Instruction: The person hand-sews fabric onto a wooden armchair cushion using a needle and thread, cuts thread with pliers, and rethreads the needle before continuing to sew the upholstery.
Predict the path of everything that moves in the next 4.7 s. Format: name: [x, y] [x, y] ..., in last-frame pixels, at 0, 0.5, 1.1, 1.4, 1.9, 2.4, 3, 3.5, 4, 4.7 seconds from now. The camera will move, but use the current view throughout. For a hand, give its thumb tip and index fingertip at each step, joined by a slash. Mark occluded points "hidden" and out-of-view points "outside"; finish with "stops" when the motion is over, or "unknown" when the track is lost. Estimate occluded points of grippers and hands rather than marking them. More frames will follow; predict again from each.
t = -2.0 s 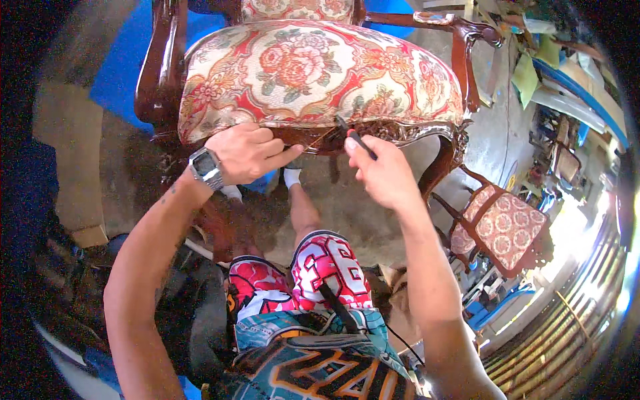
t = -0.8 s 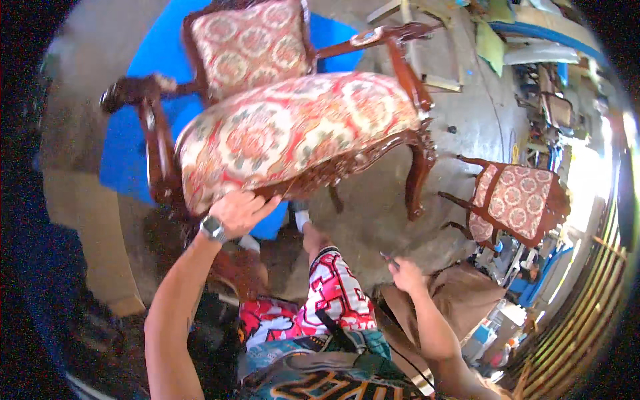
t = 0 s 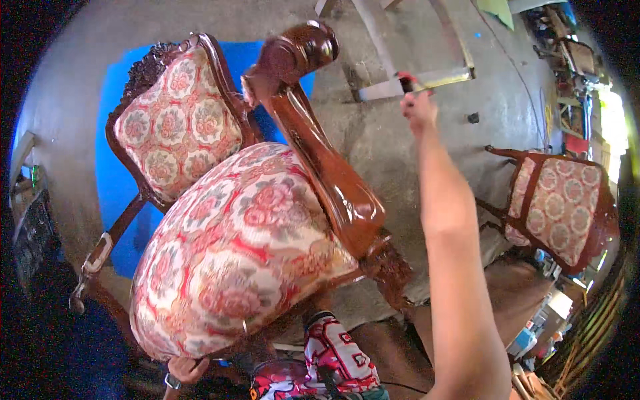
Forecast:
curved metal sewing needle: hidden hidden [276, 290] [273, 283] [338, 342] [255, 367] [229, 346] [219, 347] [219, 346] [222, 339]
tan sewing thread: hidden hidden [220, 340] [215, 341] [215, 350] [214, 355] [206, 357] [206, 352] stops
left hand: [202, 363]/[206, 360] [204, 362]/[207, 360] [207, 350]/[213, 350] [205, 352]/[212, 353] [207, 357]/[214, 357] [205, 359]/[206, 361] [198, 357]/[199, 359] stops
right hand: [422, 89]/[412, 94] [451, 100]/[455, 97] [271, 299]/[284, 293] [270, 291]/[278, 285] [342, 356]/[339, 345] [254, 371]/[257, 367] [230, 350]/[235, 347] [222, 350]/[228, 352] [224, 349]/[229, 352] [226, 342]/[233, 344]

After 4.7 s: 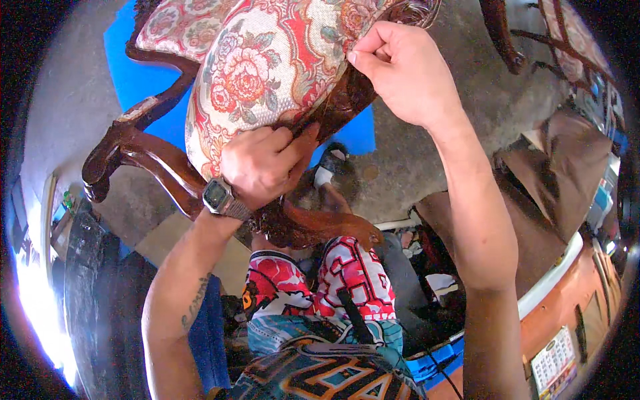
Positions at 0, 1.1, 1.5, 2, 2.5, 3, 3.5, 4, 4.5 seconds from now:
curved metal sewing needle: [348, 54] [349, 51] [336, 57] [351, 46] [336, 63] [321, 81] [335, 94] [358, 318] [278, 331]
tan sewing thread: [325, 106] [290, 117] [288, 122] [281, 135] [351, 126] hidden outside [291, 126] [245, 149]
left hand: [304, 146]/[314, 134] [270, 87]/[247, 113] [266, 87]/[243, 116] [273, 102]/[248, 120] [288, 219]/[252, 100] unknown
right hand: [356, 54]/[367, 60] [352, 54]/[368, 52] [343, 66]/[356, 58] [358, 48]/[364, 54] [427, 32]/[458, 13] [317, 104]/[336, 82] [339, 106]/[336, 104] [354, 316]/[347, 322] [273, 331]/[273, 334]

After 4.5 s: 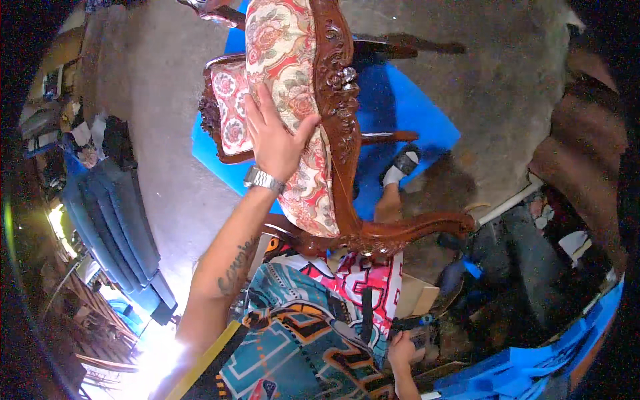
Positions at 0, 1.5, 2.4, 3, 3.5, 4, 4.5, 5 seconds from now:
curved metal sewing needle: [405, 331] [422, 334] [495, 278] [374, 115] [494, 223] [350, 258] [383, 204] outside
tan sewing thread: [345, 190] [363, 194] [359, 180] [352, 159] [348, 206] [342, 253] [348, 233] [402, 391]
left hand: [315, 115]/[257, 84] [329, 210]/[328, 178] [317, 156]/[288, 127] [320, 155]/[286, 125] [306, 149]/[273, 121] [345, 277]/[345, 263] [292, 256]/[297, 249] [379, 361]/[384, 350]
right hand: [400, 332]/[401, 335] [415, 335]/[416, 341] [485, 286]/[485, 285] [384, 120]/[390, 119] [496, 222]/[492, 232] [350, 264]/[343, 265] [379, 199]/[386, 194] outside

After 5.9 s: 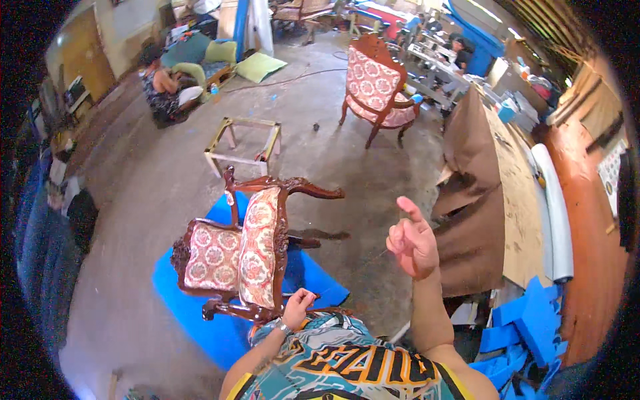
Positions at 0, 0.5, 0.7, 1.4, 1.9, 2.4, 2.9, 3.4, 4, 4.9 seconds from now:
curved metal sewing needle: [401, 220] [421, 232] [397, 238] [312, 276] [313, 276] [277, 249] [281, 247] [280, 246] [283, 246] [278, 249]
tan sewing thread: [355, 273] [355, 281] [347, 288] [322, 279] [315, 279] [304, 258] [305, 252] [305, 252] [305, 250] [301, 248]
left hand: [311, 294]/[313, 299] [303, 303]/[301, 305] [287, 285]/[288, 286] [294, 277]/[297, 273] [308, 278]/[313, 273] [288, 259]/[299, 263] [292, 251]/[303, 258] [293, 252]/[304, 257] [291, 247]/[305, 256] [298, 255]/[304, 253]
right hand: [410, 222]/[400, 206] [424, 236]/[418, 233] [400, 246]/[397, 241] [322, 273]/[320, 268] [317, 277]/[318, 272] [318, 265]/[317, 259] [317, 262]/[317, 258] [316, 262]/[318, 255] [315, 261]/[318, 254] [315, 255]/[316, 248]

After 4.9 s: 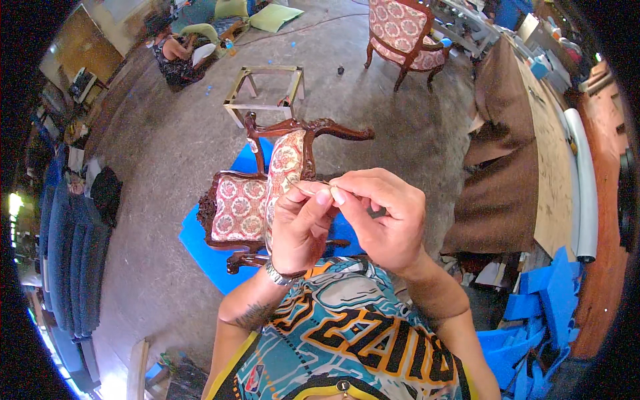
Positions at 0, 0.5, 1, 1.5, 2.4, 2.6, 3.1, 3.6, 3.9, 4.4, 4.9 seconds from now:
curved metal sewing needle: [298, 188] [337, 191] [360, 216] [322, 228] [342, 203] [334, 203] [338, 188] [328, 198] [321, 201] [311, 199] [302, 197]
tan sewing thread: [326, 186] [336, 196] [360, 227] [320, 251] [323, 235] [321, 219] [317, 216] [313, 213] [310, 211] [309, 222] [307, 225]
left hand: [322, 195]/[330, 193] [346, 209]/[341, 203] [354, 228]/[351, 231] [325, 260]/[332, 262] [309, 255]/[304, 252] [310, 229]/[303, 225] [301, 236]/[295, 234] [303, 234]/[300, 234] [298, 208]/[298, 208] [300, 223]/[300, 237] [300, 225]/[302, 239]
right hand: [343, 193]/[344, 185] [359, 173]/[355, 175] [359, 215]/[357, 210] [326, 232]/[327, 239] [343, 203]/[345, 206] [338, 200]/[340, 203] [342, 185]/[343, 188] [329, 197]/[329, 200] [323, 200]/[322, 203] [314, 197]/[314, 200] [304, 197]/[307, 196]

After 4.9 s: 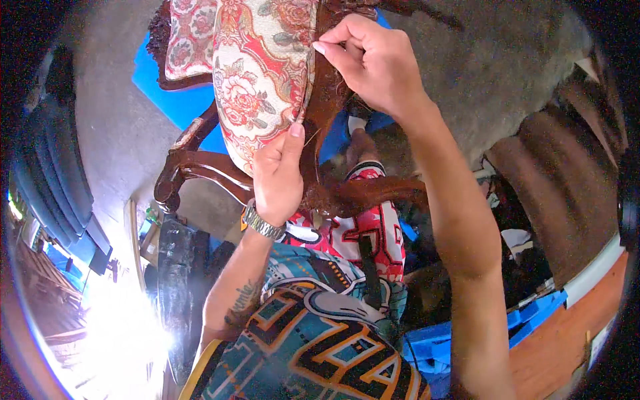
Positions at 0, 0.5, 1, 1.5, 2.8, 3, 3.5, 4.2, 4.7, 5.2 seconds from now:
tan sewing thread: [314, 135] [318, 126] [325, 125] [324, 125] [326, 124] [327, 125] [327, 123] [323, 98] [304, 137] [313, 79]
left hand: [295, 124]/[297, 162] [294, 130]/[293, 131] [299, 131]/[300, 101] [301, 131]/[301, 102] [299, 131]/[299, 102] [299, 132]/[300, 103] [299, 131]/[299, 101] [335, 151]/[319, 114] [291, 197]/[290, 179] [318, 110]/[314, 100]
right hand: [320, 46]/[332, 43] [323, 46]/[332, 45] [324, 48]/[336, 45] [323, 48]/[333, 46] [322, 49]/[333, 48] [322, 49]/[333, 48] [318, 58]/[328, 53] [315, 60]/[318, 53] [322, 45]/[328, 36] [325, 57]/[331, 44]

